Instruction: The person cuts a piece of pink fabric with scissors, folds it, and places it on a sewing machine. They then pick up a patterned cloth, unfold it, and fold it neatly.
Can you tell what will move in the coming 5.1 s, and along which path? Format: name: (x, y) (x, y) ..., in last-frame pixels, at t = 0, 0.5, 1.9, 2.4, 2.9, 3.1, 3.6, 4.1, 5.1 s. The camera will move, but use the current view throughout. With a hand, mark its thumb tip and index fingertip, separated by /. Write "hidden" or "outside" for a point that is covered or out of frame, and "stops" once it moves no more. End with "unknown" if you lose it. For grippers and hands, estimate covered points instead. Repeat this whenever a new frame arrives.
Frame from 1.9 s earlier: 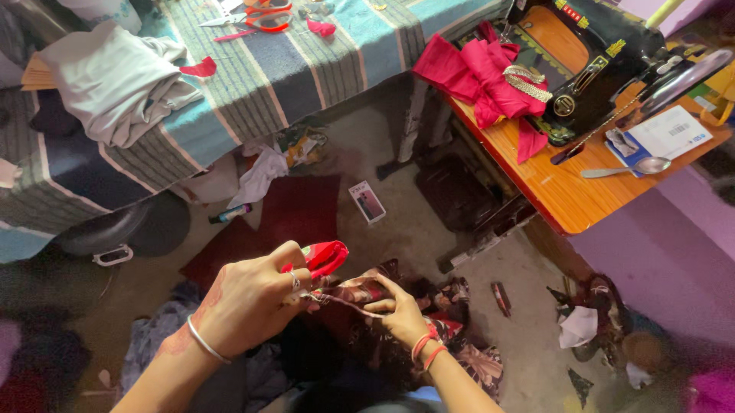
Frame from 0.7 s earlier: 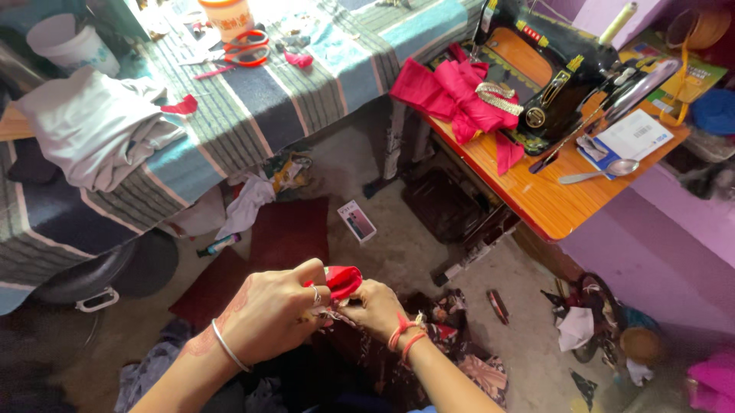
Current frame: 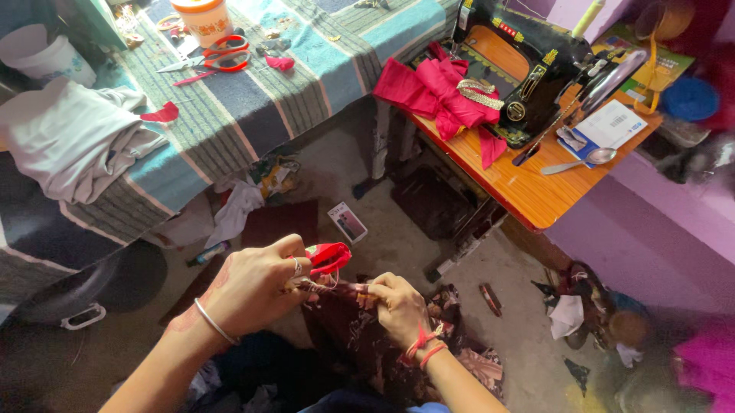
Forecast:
maroon floral patterned cloth: (354, 325) (349, 327) (359, 323) (323, 350) (325, 345) (324, 346) (323, 345) (353, 339) (349, 330)
left hand: (309, 293)/(303, 282) (305, 296)/(303, 276) (318, 315)/(318, 315) (294, 382)/(279, 380) (281, 375)/(271, 377) (281, 379)/(273, 380) (269, 374)/(267, 372) (279, 332)/(279, 327) (291, 326)/(295, 326)
right hand: (377, 300)/(364, 292) (366, 324)/(363, 315) (376, 319)/(387, 275) (342, 356)/(339, 337) (345, 361)/(348, 360) (346, 334)/(341, 338) (356, 317)/(349, 310) (391, 364)/(381, 365) (378, 337)/(369, 306)

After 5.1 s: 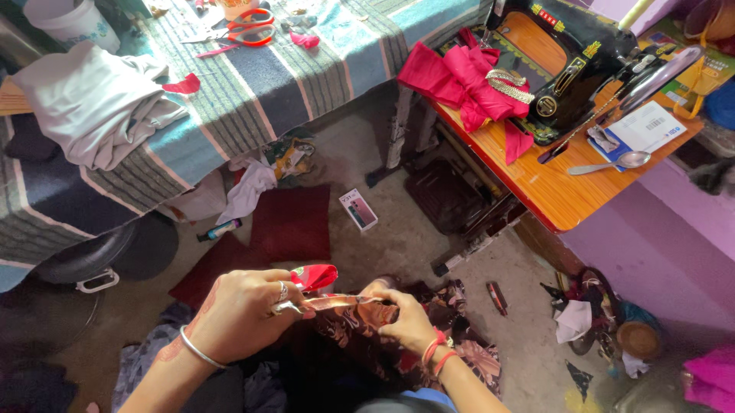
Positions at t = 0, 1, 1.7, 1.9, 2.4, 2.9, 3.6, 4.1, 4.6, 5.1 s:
maroon floral patterned cloth: (354, 319) (358, 320) (383, 339) (381, 339) (379, 332) (399, 306) (409, 328) (375, 312) (380, 304) (380, 301)
left hand: (297, 311)/(302, 311) (283, 308)/(289, 305) (356, 316)/(357, 272) (372, 319)/(373, 314) (302, 296)/(312, 288) (271, 231)/(276, 226) (297, 264)/(304, 260) (282, 266)/(285, 261) (290, 255)/(292, 249) (288, 241)/(291, 236)
right hand: (382, 328)/(375, 296) (390, 328)/(388, 323) (389, 301)/(388, 303) (385, 306)/(383, 303) (408, 392)/(413, 377) (564, 320)/(557, 302) outside (413, 356)/(414, 345) (421, 352)/(418, 342) (433, 347)/(430, 338)

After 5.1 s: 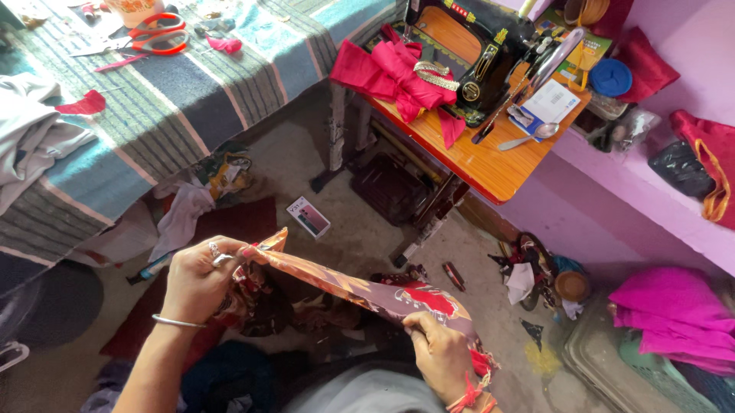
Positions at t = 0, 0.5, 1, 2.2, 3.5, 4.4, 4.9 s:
maroon floral patterned cloth: (354, 296) (350, 287) (350, 285) (349, 279) (332, 267) (375, 281) (393, 278)
left hand: (250, 252)/(252, 247) (240, 244)/(242, 239) (250, 238)/(254, 231) (248, 221)/(244, 218) (244, 216)/(242, 213) (364, 269)/(360, 267) (312, 210)/(308, 208)
right hand: (411, 330)/(407, 322) (396, 328)/(395, 311) (376, 322)/(379, 313) (392, 322)/(393, 313) (412, 282)/(409, 279) (381, 308)/(386, 292) (518, 273)/(512, 263)

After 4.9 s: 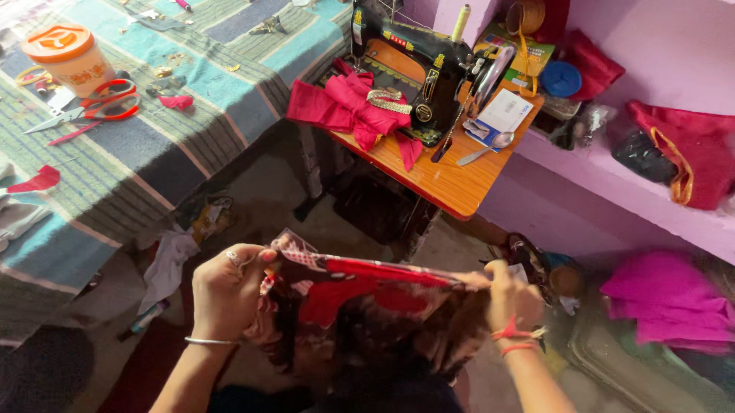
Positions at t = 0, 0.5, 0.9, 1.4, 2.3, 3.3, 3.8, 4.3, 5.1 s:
maroon floral patterned cloth: (367, 304) (354, 297) (374, 300) (349, 327) (348, 319) (364, 326) (346, 322) (333, 321) (346, 318)
left hand: (271, 251)/(268, 250) (209, 263)/(216, 270) (218, 260)/(228, 262) (253, 298)/(256, 297) (271, 292)/(274, 287) (273, 325)/(274, 325) (276, 319)/(282, 310) (277, 311)/(284, 305) (280, 304)/(284, 298)
right hand: (497, 277)/(490, 268) (495, 300)/(491, 292) (537, 308)/(551, 300) (434, 346)/(434, 335) (431, 347)/(430, 324) (449, 353)/(445, 346) (378, 334)/(375, 330) (351, 327)/(352, 323) (385, 334)/(378, 330)

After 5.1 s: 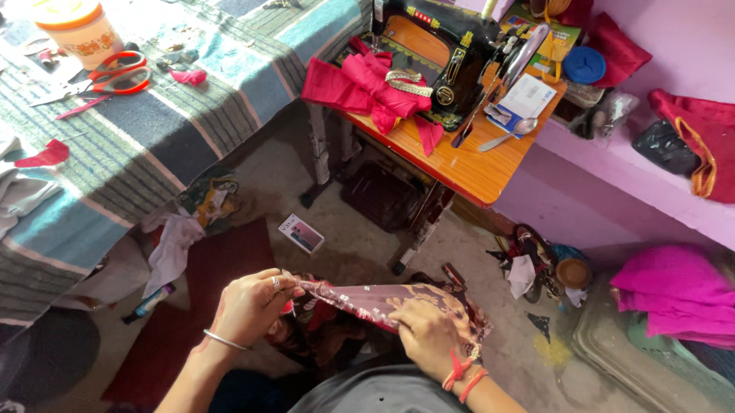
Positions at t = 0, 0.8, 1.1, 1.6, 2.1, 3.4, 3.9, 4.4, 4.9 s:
maroon floral patterned cloth: (362, 306) (377, 301) (360, 299) (311, 263) (356, 299) (366, 317) (366, 312) (374, 315) (374, 303)
left hand: (295, 290)/(299, 284) (295, 285)/(295, 277) (279, 275)/(280, 273) (375, 310)/(366, 288) (339, 272)/(338, 265) (302, 320)/(307, 311) (301, 318)/(307, 307) (304, 313)/(309, 304) (303, 291)/(311, 279)
right hand: (400, 323)/(393, 318) (445, 340)/(452, 334) (458, 304)/(457, 304) (379, 290)/(378, 286) (403, 327)/(400, 319) (455, 343)/(449, 327) (430, 359)/(437, 346) (450, 375)/(447, 362) (454, 353)/(456, 344)

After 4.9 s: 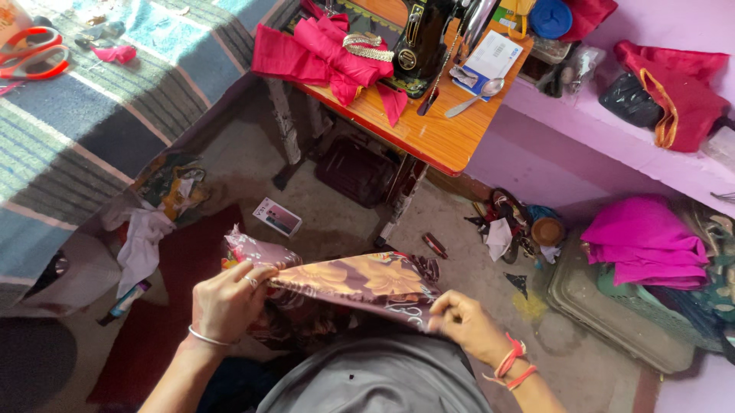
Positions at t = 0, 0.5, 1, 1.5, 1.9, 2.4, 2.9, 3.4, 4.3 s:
maroon floral patterned cloth: (347, 287) (348, 285) (358, 254) (361, 299) (350, 327) (350, 317) (376, 308) (357, 308) (353, 303)
left hand: (268, 282)/(275, 269) (263, 275)/(270, 261) (254, 242)/(257, 231) (258, 322)/(262, 307) (270, 332)/(276, 321) (257, 325)/(264, 316) (246, 321)/(254, 309) (255, 320)/(263, 305) (262, 305)/(270, 293)
right hand: (432, 327)/(435, 318) (464, 348)/(452, 330) (517, 263)/(518, 259) (457, 303)/(450, 290) (338, 307)/(325, 304) (431, 260)/(434, 258) (540, 354)/(565, 341) (443, 349)/(441, 334) (433, 322)/(435, 317)

